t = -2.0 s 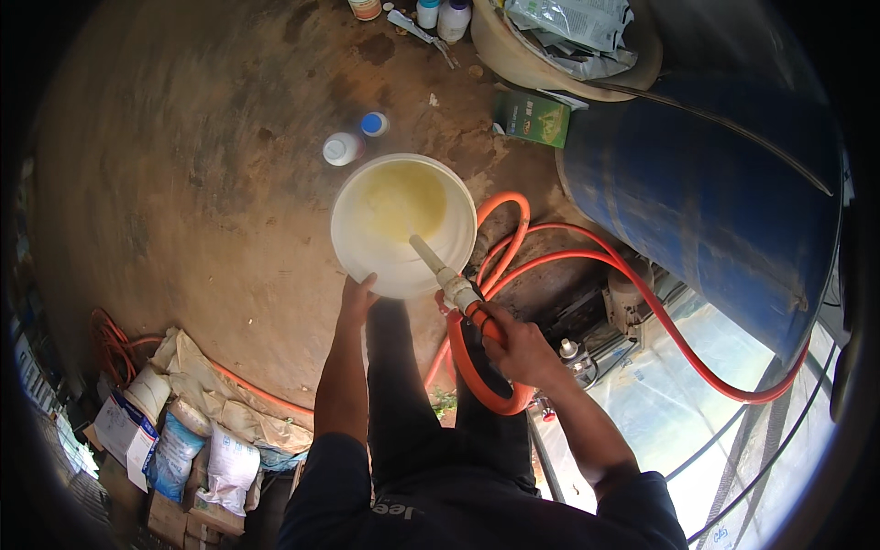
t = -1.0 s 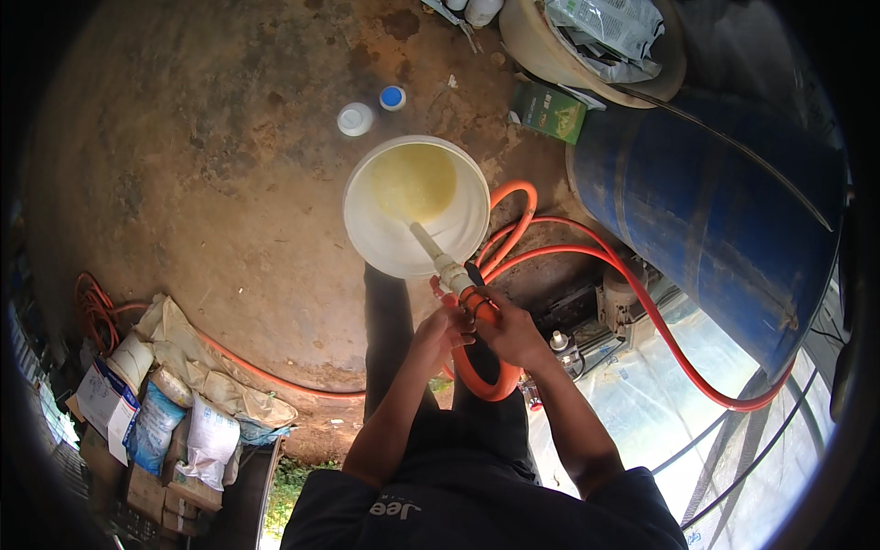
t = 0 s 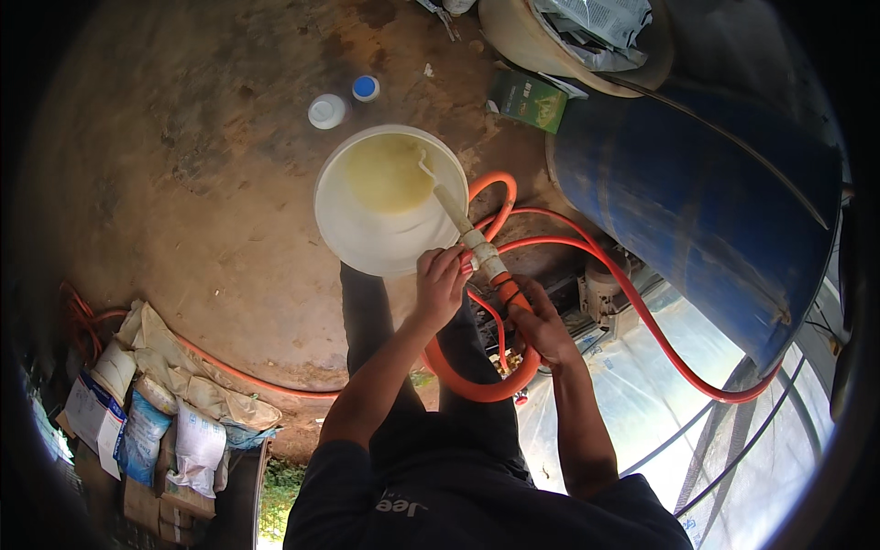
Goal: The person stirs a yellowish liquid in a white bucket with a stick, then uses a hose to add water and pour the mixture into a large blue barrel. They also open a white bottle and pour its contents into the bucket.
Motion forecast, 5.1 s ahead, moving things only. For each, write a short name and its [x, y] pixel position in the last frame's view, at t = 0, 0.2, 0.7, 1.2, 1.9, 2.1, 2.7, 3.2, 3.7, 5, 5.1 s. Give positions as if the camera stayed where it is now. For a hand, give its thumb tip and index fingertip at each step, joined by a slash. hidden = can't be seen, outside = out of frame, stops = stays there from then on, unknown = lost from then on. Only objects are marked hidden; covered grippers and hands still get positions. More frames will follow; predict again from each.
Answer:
white plastic bucket: [390, 201] [390, 201] [387, 200] [411, 176] [549, 218] [722, 333] hidden hidden hidden hidden hidden
orange hose with white valve nozzle: [499, 276] [491, 286] [542, 343] [567, 358] [635, 413] [663, 436] [729, 455] [749, 408] [764, 396] [765, 381] [765, 381]
left hand: [467, 272]/[463, 255] [462, 282]/[458, 267] [315, 222]/[297, 216] [347, 200]/[334, 174] [442, 256]/[348, 174] unknown
right hand: [509, 310]/[511, 281] [501, 320]/[504, 290] [536, 376]/[548, 346] [553, 386]/[570, 360] [615, 442]/[634, 415] [640, 463]/[661, 437] [693, 479]/[729, 456] [716, 433]/[750, 411] [730, 420]/[764, 397] [736, 406]/[765, 383] [736, 407]/[765, 383]

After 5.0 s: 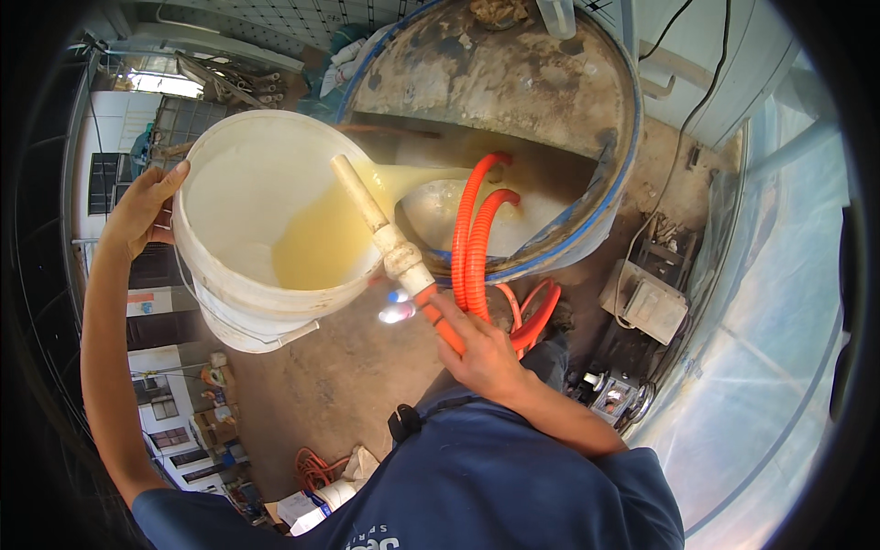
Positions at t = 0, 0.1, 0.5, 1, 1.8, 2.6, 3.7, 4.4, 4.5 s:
white plastic bucket: [279, 220] [281, 220] [287, 217] [291, 211] [324, 182] [321, 186] [307, 330] [423, 290] [426, 281]
orange hose with white valve nozzle: [425, 293] [427, 292] [443, 287] [459, 323] [456, 357] [453, 359] [565, 319] [622, 369] [628, 371]
left hand: [186, 155]/[180, 185] [187, 154]/[183, 184] [190, 147]/[189, 180] [196, 139]/[192, 172] [255, 93]/[212, 135] [254, 105]/[210, 146] [264, 367]/[271, 362] [423, 319]/[415, 322] [430, 313]/[423, 317]
right hand: [441, 342]/[438, 292] [442, 342]/[439, 291] [456, 340]/[453, 293] [474, 367]/[469, 323] [485, 374]/[477, 340] [484, 379]/[475, 345] [467, 391]/[480, 348] [427, 401]/[478, 381] [436, 401]/[488, 384]

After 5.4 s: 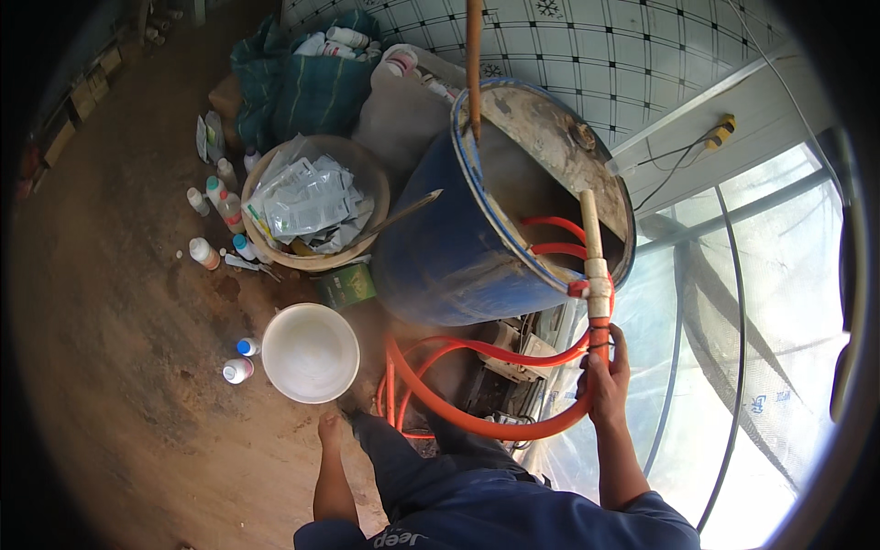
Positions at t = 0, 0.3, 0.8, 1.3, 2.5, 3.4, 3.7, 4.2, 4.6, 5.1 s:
orange hose with white valve nozzle: [598, 319] [560, 276] [542, 259] [577, 250] [500, 270] stops
white bottle with pink label: [239, 370] [239, 370] [239, 370] [239, 370] [237, 371] [206, 404] [291, 406] [517, 408] [537, 433] [546, 383]
white bottle cap: [231, 371] [231, 371] [231, 371] [231, 371] [241, 365] [196, 401] [292, 415] [588, 407] [616, 426] [615, 367]
left hand: [336, 417]/[331, 411] [372, 432]/[363, 427] [387, 435]/[376, 433] [393, 451]/[376, 450] [355, 453]/[337, 454] [241, 405]/[200, 396] [352, 418]/[274, 370] [495, 412]/[457, 360] [504, 444]/[470, 366] [506, 402]/[466, 324]
right hand: [591, 354]/[606, 325] [574, 304]/[582, 282] [567, 275]/[570, 260] [579, 269]/[592, 250] [249, 377]/[239, 358] [220, 416]/[197, 390] [293, 438]/[295, 384] [568, 445]/[587, 395] [590, 449]/[606, 445] [605, 395]/[599, 337]

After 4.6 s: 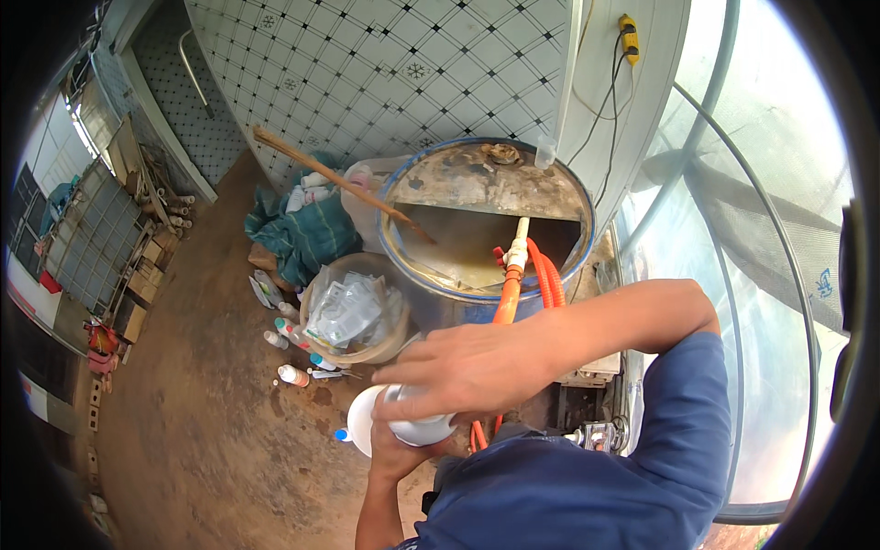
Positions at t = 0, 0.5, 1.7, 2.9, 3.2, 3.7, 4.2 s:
white bottle with pink label: [415, 417] [414, 382] [431, 322] [390, 347] [388, 337] [394, 327] [382, 332]
white bottle cap: [424, 400] [423, 358] [451, 284] [484, 163] [469, 171] [477, 166] [477, 166]
left hand: [455, 439]/[400, 384] [445, 406]/[375, 358] [458, 354]/[394, 315] [427, 349]/[359, 334] [419, 336]/[360, 321] [422, 321]/[365, 309] [413, 319]/[331, 313]
right hand: [446, 425]/[378, 406] [457, 381]/[407, 341] [469, 288]/[428, 290] [479, 173]/[486, 150] [465, 183]/[473, 159] [517, 184]/[516, 162] [507, 215]/[497, 190]

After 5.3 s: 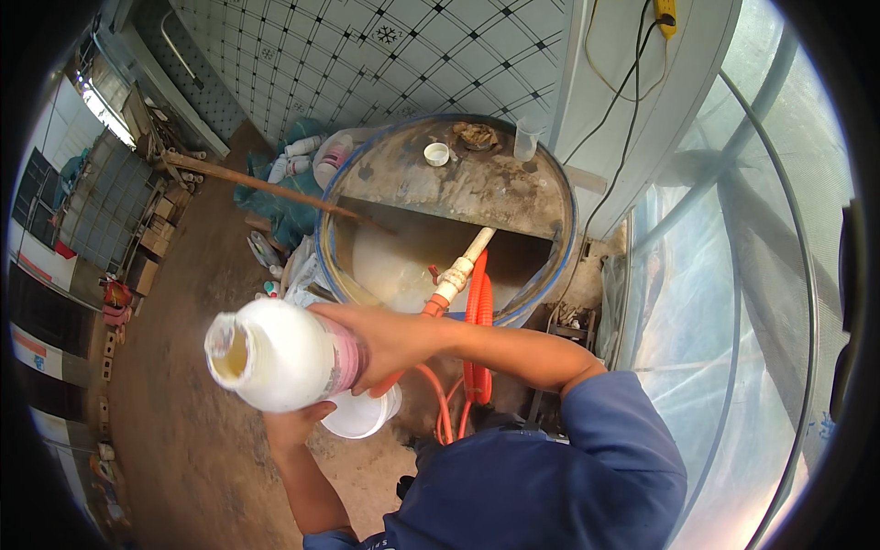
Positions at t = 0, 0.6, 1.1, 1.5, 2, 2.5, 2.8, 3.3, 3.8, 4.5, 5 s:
white bottle with pink label: [291, 355] [282, 344] [264, 392] [281, 414] [256, 445] [243, 451] [239, 448] [233, 444] [229, 442] stops
clear plastic measuring cup: [527, 140] [527, 140] [534, 141] [404, 262] [283, 420] [274, 433] [274, 432] [272, 430] stops
left hand: [341, 412]/[289, 347] [328, 372]/[280, 336] [305, 403]/[251, 392] [307, 425]/[254, 415] [270, 462]/[229, 443] [253, 468]/[219, 442] [248, 466]/[217, 439] [240, 464]/[212, 434] [235, 462]/[210, 431] [231, 458]/[211, 427] [230, 455]/[211, 424]
right hand: [359, 392]/[298, 314] [503, 159]/[509, 157] [539, 137]/[543, 145] [419, 279]/[422, 272] [292, 436]/[294, 427] [283, 447]/[286, 443] [284, 446]/[286, 440] [281, 444]/[284, 437] [278, 441]/[282, 435] [282, 439]/[285, 433] [285, 438]/[287, 432]

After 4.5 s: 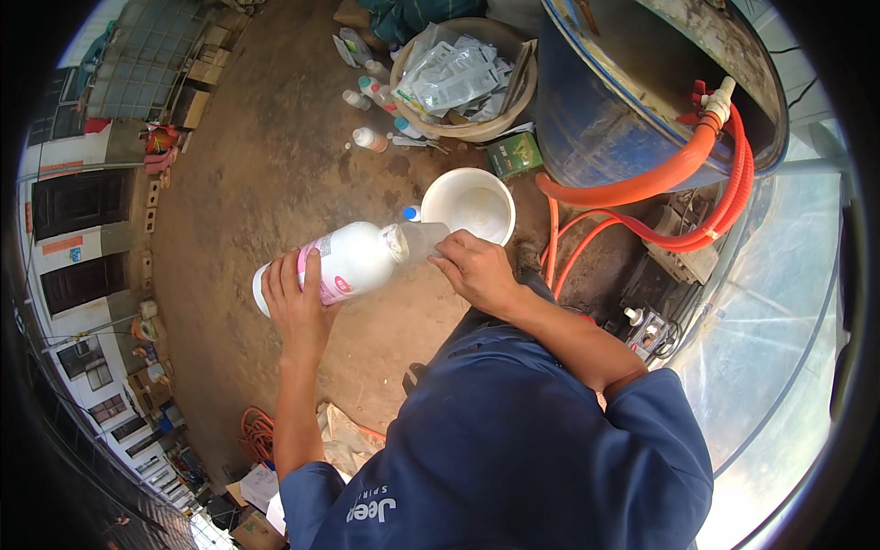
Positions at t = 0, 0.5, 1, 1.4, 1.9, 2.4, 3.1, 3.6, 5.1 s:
white bottle with pink label: [333, 265] [332, 263] [332, 262] [332, 262] [331, 265] [328, 264] [319, 242] [315, 246] [319, 256]
clear plastic measuring cup: [424, 241] [427, 238] [426, 238] [426, 239] [423, 241] [418, 238] [425, 208] stops
left hand: [331, 295]/[312, 249] [330, 292]/[313, 245] [330, 289]/[315, 243] [330, 292]/[314, 245] [329, 294]/[312, 249] [331, 289]/[311, 246] [327, 271]/[299, 224] [331, 263]/[299, 224] [336, 273]/[304, 238]
right hand: [433, 262]/[438, 253] [438, 260]/[441, 250] [442, 257]/[445, 247] [443, 256]/[445, 245] [441, 256]/[442, 247] [443, 247]/[443, 238] [455, 203]/[454, 192] [457, 196]/[457, 186] [453, 203]/[453, 193]

